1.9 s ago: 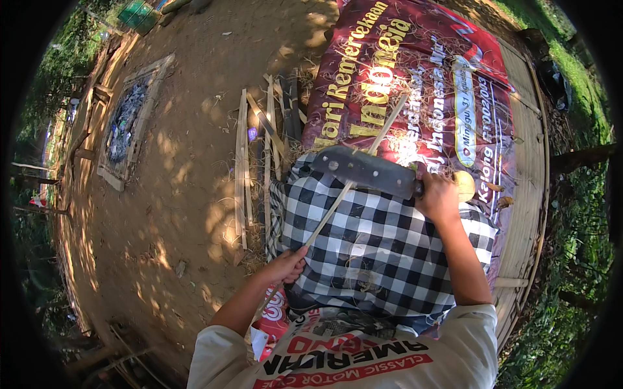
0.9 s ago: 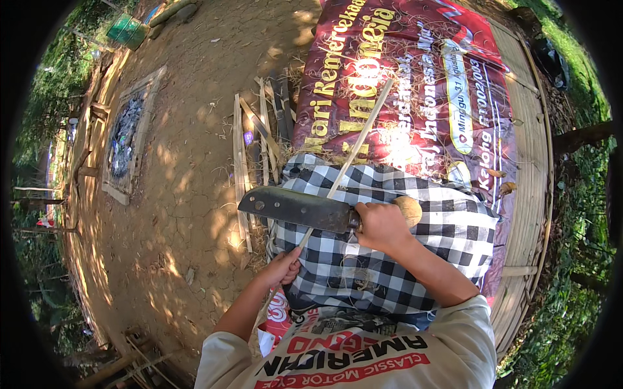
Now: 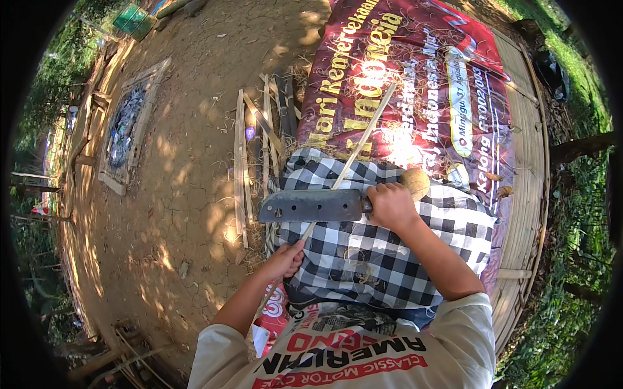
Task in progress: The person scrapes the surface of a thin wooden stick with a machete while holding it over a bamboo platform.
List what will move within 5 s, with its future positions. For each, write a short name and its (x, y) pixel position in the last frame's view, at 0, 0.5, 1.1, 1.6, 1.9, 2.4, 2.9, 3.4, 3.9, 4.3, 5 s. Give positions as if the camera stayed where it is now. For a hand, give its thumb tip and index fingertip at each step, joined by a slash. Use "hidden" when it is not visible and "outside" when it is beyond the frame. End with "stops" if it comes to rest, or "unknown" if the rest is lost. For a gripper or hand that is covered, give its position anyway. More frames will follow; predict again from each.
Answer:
machete with wooden handle: (339, 205) (457, 119) (336, 187) (350, 181) (342, 177) (339, 177) (409, 134) (442, 117) (330, 217) (355, 210) (391, 149)
thin wooden stick: (335, 188) (336, 190) (336, 174) (325, 200) (322, 197) (322, 198) (329, 186) (332, 209) (336, 198) (332, 212) (334, 200)
left hand: (302, 239)/(295, 259) (302, 239)/(295, 258) (298, 239)/(292, 263) (300, 240)/(291, 264) (302, 238)/(293, 263) (300, 238)/(292, 262) (300, 243)/(294, 267) (292, 256)/(288, 264) (297, 255)/(291, 265) stops
right hand: (377, 205)/(377, 198) (467, 156)/(473, 151) (376, 209)/(379, 197) (388, 187)/(391, 177) (378, 194)/(380, 186) (375, 187)/(377, 179) (434, 166)/(438, 159) (430, 163)/(444, 156) (366, 227)/(368, 216) (397, 211)/(397, 199) (422, 191)/(428, 177)

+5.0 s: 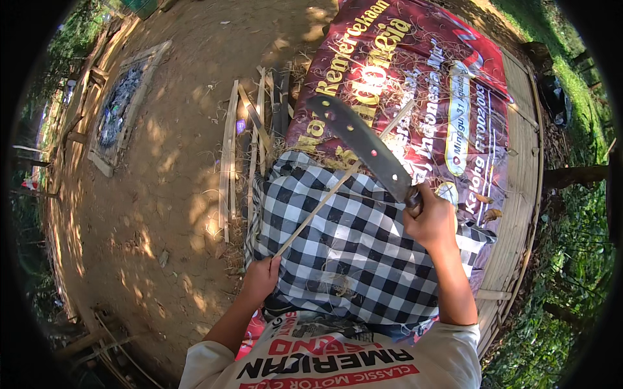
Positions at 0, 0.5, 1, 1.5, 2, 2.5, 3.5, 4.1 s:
machete with wooden handle: (382, 163) (355, 179) (321, 204) (345, 182) (344, 179) (366, 167) (428, 149) (344, 196)
thin wooden stick: (317, 208) (316, 207) (319, 202) (317, 201) (316, 198) (316, 199) (310, 199) (305, 226)
right hand: (409, 210)/(417, 196) (392, 196)/(395, 183) (363, 220)/(364, 211) (377, 208)/(384, 198) (384, 200)/(387, 185) (400, 190)/(405, 175) (447, 200)/(450, 190) (382, 210)/(385, 200)

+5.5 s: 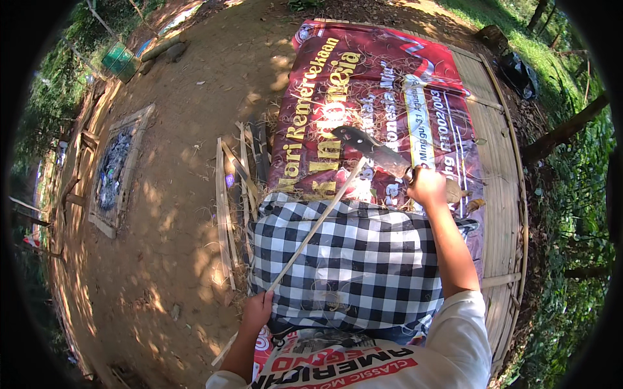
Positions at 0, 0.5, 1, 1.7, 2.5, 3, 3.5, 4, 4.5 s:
machete with wooden handle: (387, 159) (394, 155) (452, 148) (475, 210) (374, 206) (336, 223) (334, 218) (419, 146) (340, 189)
thin wooden stick: (299, 251) (286, 235) (290, 246) (288, 239) (296, 252) (307, 254) (306, 259) (305, 253) (309, 255)
right hand: (414, 183)/(419, 176) (412, 190)/(421, 179) (452, 195)/(460, 187) (450, 245)/(465, 247) (383, 266)/(386, 257) (366, 257)/(372, 248) (373, 222)/(372, 211) (444, 174)/(446, 170) (369, 219)/(372, 203)

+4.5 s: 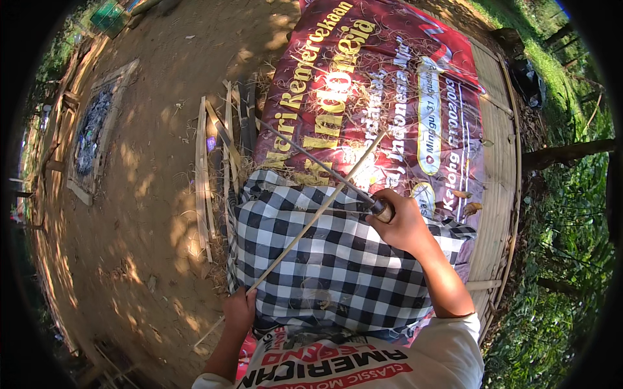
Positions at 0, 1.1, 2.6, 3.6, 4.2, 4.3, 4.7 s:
machete with wooden handle: (343, 180) (399, 197) (394, 207) (343, 240) (331, 247) (316, 259) (379, 212)
thin wooden stick: (296, 240) (311, 243) (300, 245) (299, 245) (294, 249) (294, 248) (294, 238)
right hand: (372, 219)/(378, 200) (391, 258)/(394, 250) (380, 268)/(382, 258) (358, 294)/(359, 283) (345, 295)/(346, 286) (345, 301)/(344, 292) (375, 267)/(383, 261)

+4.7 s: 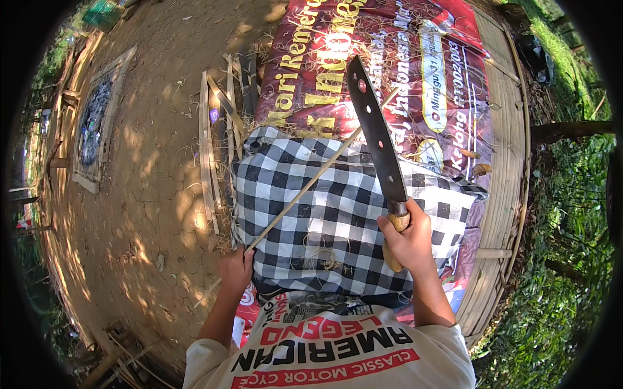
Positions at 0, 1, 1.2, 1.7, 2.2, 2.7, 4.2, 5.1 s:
machete with wooden handle: (385, 160) (324, 177) (334, 174) (387, 145) (326, 164) (333, 146) (377, 99) (442, 79)
thin wooden stick: (298, 197) (293, 210) (294, 209) (294, 208) (286, 202) (285, 203) (282, 182) (279, 179)
left hand: (252, 250)/(245, 254) (253, 256)/(251, 265) (255, 255)/(252, 265) (257, 250)/(254, 262) (253, 249)/(252, 259) (251, 245)/(249, 258) stops
right hand: (381, 220)/(391, 214) (365, 190)/(368, 172) (378, 182)/(380, 165) (425, 159)/(427, 144) (374, 170)/(376, 159) (376, 164)/(377, 153) (396, 145)/(406, 135) (451, 124)/(457, 119)

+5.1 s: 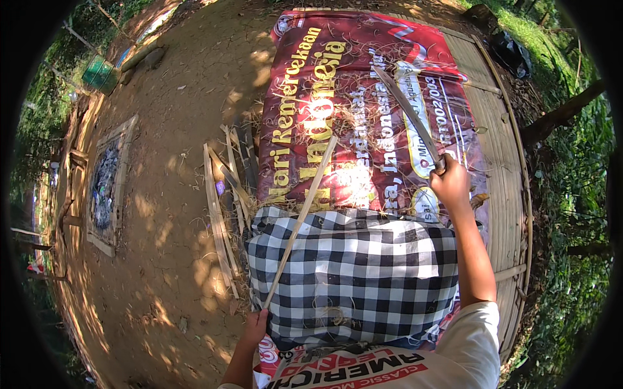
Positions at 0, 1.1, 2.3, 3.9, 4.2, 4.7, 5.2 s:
machete with wooden handle: (420, 129) (340, 183) (483, 216) (386, 196) (366, 203) (334, 224) (294, 245)
thin wooden stick: (288, 249) (289, 253) (300, 253) (317, 277) (314, 279) (276, 279) (281, 272)
left hand: (266, 310)/(266, 322) (268, 304)/(269, 315) (273, 315)/(274, 324) (275, 320)/(264, 325) (295, 304)/(286, 307) (272, 301)/(270, 304) (278, 298)/(275, 300)
right hand: (435, 172)/(440, 165) (376, 192)/(375, 176) (465, 267)/(468, 264) (362, 250)/(368, 239) (348, 262)/(351, 247) (357, 270)/(365, 252) (330, 249)/(331, 238)

